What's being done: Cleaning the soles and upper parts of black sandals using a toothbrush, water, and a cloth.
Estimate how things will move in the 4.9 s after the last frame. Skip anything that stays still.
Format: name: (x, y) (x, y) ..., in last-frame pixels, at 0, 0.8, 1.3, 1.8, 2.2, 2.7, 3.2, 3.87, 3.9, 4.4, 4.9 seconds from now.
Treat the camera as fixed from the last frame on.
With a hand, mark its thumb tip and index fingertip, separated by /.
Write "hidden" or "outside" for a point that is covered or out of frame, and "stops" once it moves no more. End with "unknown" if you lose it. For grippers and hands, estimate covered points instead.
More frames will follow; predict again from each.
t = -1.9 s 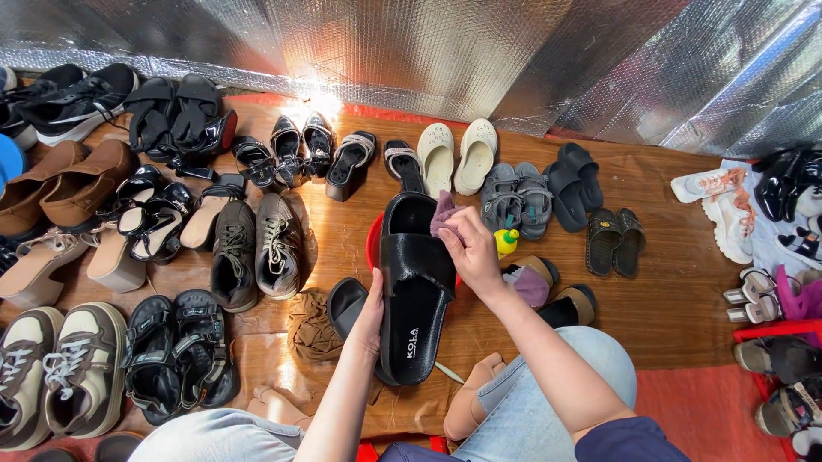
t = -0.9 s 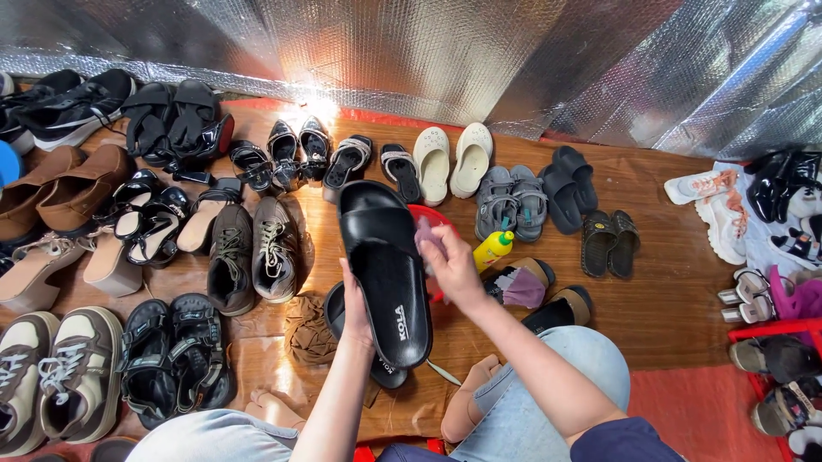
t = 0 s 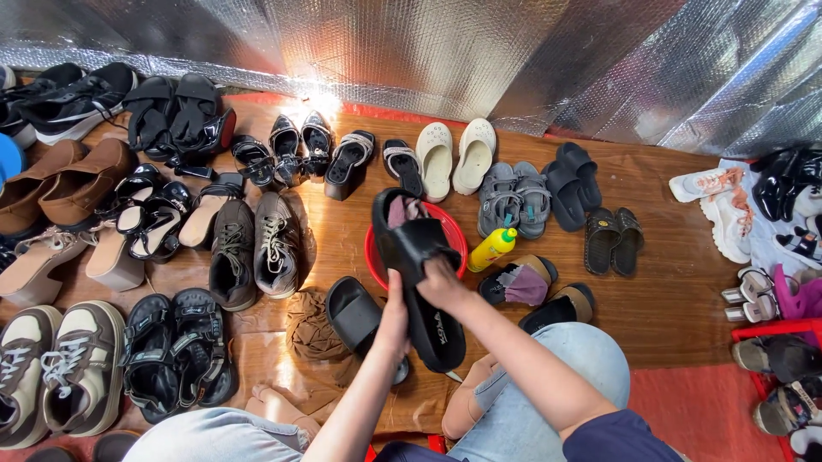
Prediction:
black KOLA slide sandal: (419, 276) (395, 258) (349, 252) (385, 259) (325, 247) (374, 264) (402, 283) (411, 289) (411, 289) (392, 258) (388, 256)
purple cleaning cloth: (405, 212) (393, 207) (393, 307) (396, 240) (367, 310) (425, 264) (443, 233) (451, 235) (451, 235) (418, 266) (441, 257)
left hand: (390, 264)/(426, 280) (362, 247)/(400, 257) (318, 245)/(348, 244) (369, 255)/(359, 236) (289, 260)/(312, 236) (337, 260)/(370, 245) (364, 270)/(393, 269) (378, 268)/(399, 277) (378, 268)/(398, 277) (363, 254)/(387, 257) (373, 269)/(363, 243)
right hand: (413, 267)/(415, 265) (399, 276)/(395, 272) (377, 341)/(399, 314) (385, 276)/(387, 264) (394, 324)/(381, 325) (447, 259)/(427, 245) (449, 235)/(444, 221) (451, 244)/(443, 223) (451, 243)/(441, 224) (415, 265)/(417, 243) (452, 259)/(441, 221)

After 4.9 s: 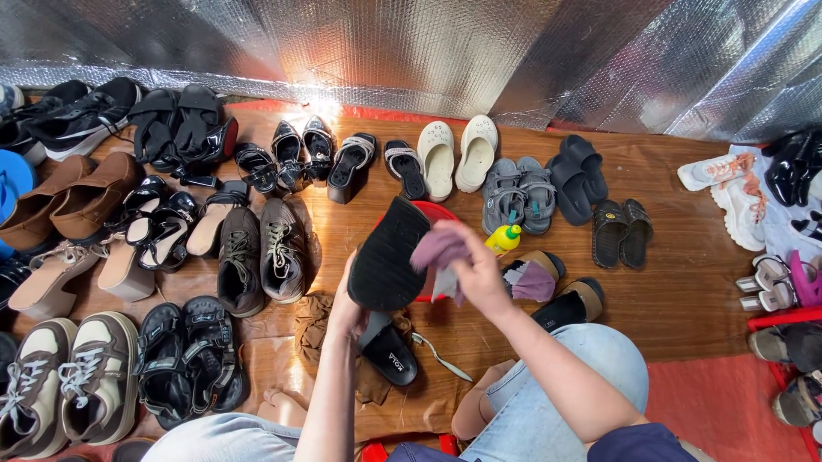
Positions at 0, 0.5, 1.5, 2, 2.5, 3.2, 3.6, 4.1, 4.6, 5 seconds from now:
black KOLA slide sandal: (388, 257) (398, 251) (411, 270) (442, 267) (462, 253) (409, 248) (412, 278) (403, 279) (342, 251) (342, 256)
purple cleaning cloth: (439, 257) (379, 301) (420, 263) (507, 203) (534, 203) (498, 225) (420, 254) (451, 243) (412, 272) (382, 282)
left hand: (373, 270)/(363, 245) (373, 269)/(363, 238) (393, 277)/(389, 249) (419, 285)/(442, 273) (424, 284)/(362, 244) (356, 261)/(333, 225) (404, 278)/(404, 256) (370, 273)/(362, 252) (326, 261)/(372, 242) (303, 260)/(357, 251)
right hand: (451, 258)/(438, 221) (395, 305)/(389, 297) (413, 265)/(416, 252) (502, 195)/(497, 185) (534, 192)/(505, 184) (496, 214)/(490, 202) (422, 258)/(408, 231) (450, 264)/(442, 236) (394, 280)/(393, 253) (383, 306)/(374, 287)

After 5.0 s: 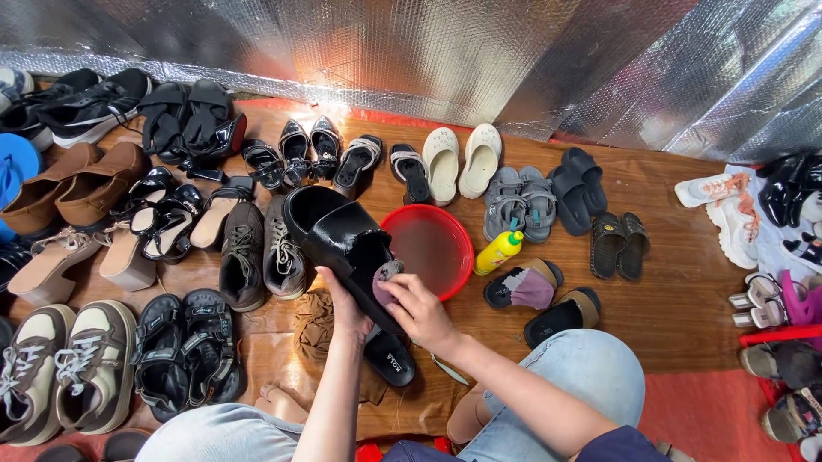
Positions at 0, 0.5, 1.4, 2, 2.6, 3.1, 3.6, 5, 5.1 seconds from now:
black KOLA slide sandal: (347, 254) (393, 264) (411, 274) (410, 285) (407, 282) (393, 283) (375, 259) (310, 249) (307, 249)
purple cleaning cloth: (387, 281) (407, 262) (444, 230) (403, 267) (444, 233) (458, 219) (399, 263) (417, 398) (417, 398)
white-green toothbrush: (446, 367) (446, 367) (446, 367) (446, 367) (446, 367) (446, 367) (446, 367) (441, 368) (443, 350)
left hand: (309, 257)/(362, 250) (364, 257)/(406, 268) (391, 267)/(402, 273) (406, 279)/(408, 276) (386, 269)/(396, 287) (359, 261)/(391, 278) (342, 247)/(384, 253) (269, 261)/(310, 241) (269, 260)/(306, 241)
right hand: (386, 304)/(379, 285) (400, 271)/(400, 250) (447, 239)/(444, 223) (422, 268)/(408, 263) (458, 236)/(445, 229) (469, 228)/(462, 216) (403, 280)/(395, 265) (451, 380)/(453, 375) (462, 365)/(462, 358)

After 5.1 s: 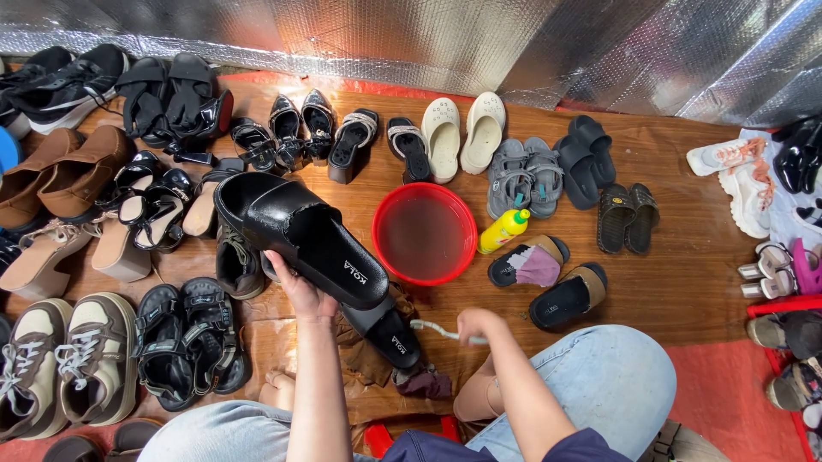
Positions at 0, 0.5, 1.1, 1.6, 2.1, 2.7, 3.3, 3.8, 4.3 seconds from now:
black KOLA slide sandal: (302, 237) (310, 237) (320, 237) (357, 247) (366, 246) (395, 252) (382, 252) (373, 246) (313, 230)
white-green toothbrush: (446, 332) (442, 265) (435, 280) (393, 253) (407, 242) (415, 252) (403, 264) (399, 268) (400, 293)
left hand: (262, 252)/(301, 229) (267, 248)/(307, 228) (273, 247)/(315, 225) (315, 239)/(360, 240) (328, 250)/(366, 247) (379, 270)/(395, 259) (353, 256)/(381, 253) (342, 258)/(372, 250) (274, 263)/(313, 241)
right hand: (465, 346)/(465, 339) (452, 274)/(459, 269) (445, 301)/(442, 300) (420, 264)/(426, 264) (429, 256)/(441, 261) (418, 256)/(424, 269) (413, 271)/(425, 278) (417, 279)/(427, 283) (429, 298)/(447, 300)

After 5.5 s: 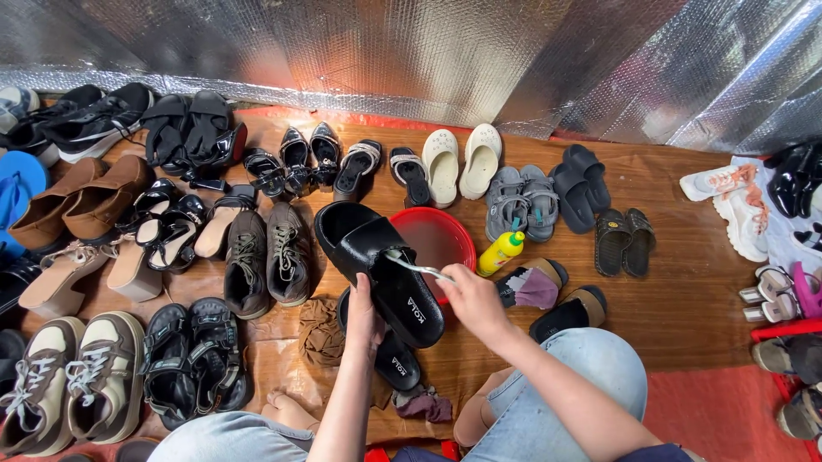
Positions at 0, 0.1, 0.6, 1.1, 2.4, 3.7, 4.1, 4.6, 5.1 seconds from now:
black KOLA slide sandal: (379, 269) (372, 266) (400, 293) (410, 299) (362, 284) (373, 270) (389, 276) (408, 283) (379, 252)
white-green toothbrush: (419, 268) (423, 283) (454, 224) (434, 252) (427, 221) (407, 243) (439, 208) (408, 228) (419, 217)
left hand: (360, 275)/(360, 261) (352, 273)/(360, 259) (376, 284)/(382, 272) (384, 283)/(395, 280) (354, 257)/(358, 269) (395, 278)/(364, 250) (397, 288)/(388, 255) (416, 292)/(404, 251) (374, 268)/(365, 224)
right hand: (439, 283)/(439, 277) (458, 287)/(456, 290) (482, 237)/(480, 247) (449, 251)/(460, 249) (454, 223)/(461, 233) (432, 248)/(438, 256) (432, 240)/(432, 208) (412, 254)/(410, 232) (439, 240)/(436, 239)

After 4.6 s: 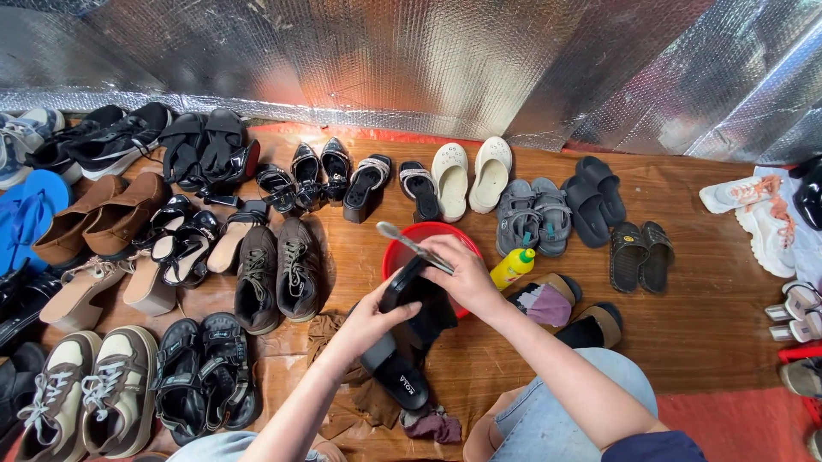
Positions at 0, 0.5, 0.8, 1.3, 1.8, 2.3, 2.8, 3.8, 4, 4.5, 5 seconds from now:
black KOLA slide sandal: (414, 302) (385, 271) (382, 272) (372, 289) (383, 269) (386, 296) (378, 293) (346, 270) (356, 270) (366, 271) (373, 278)
white-green toothbrush: (414, 246) (424, 235) (421, 237) (427, 244) (414, 259) (434, 225) (421, 249) (458, 290) (446, 276) (426, 257) (411, 242)
left hand: (422, 311)/(410, 269) (379, 287)/(370, 243) (366, 298)/(369, 246) (321, 270)/(330, 266) (379, 275)/(367, 258) (378, 283)/(378, 275) (374, 278)/(375, 274) (336, 260)/(333, 254) (350, 261)/(342, 252) (361, 258)/(354, 253) (374, 272)/(352, 247)
right hand: (418, 273)/(416, 250) (444, 258)/(442, 256) (443, 262)/(436, 269) (433, 279)/(423, 267) (404, 302)/(410, 269) (461, 237)/(457, 252) (446, 253)/(452, 269) (474, 292)/(476, 295) (462, 283)/(464, 283) (450, 271)/(446, 265) (433, 261)/(437, 261)

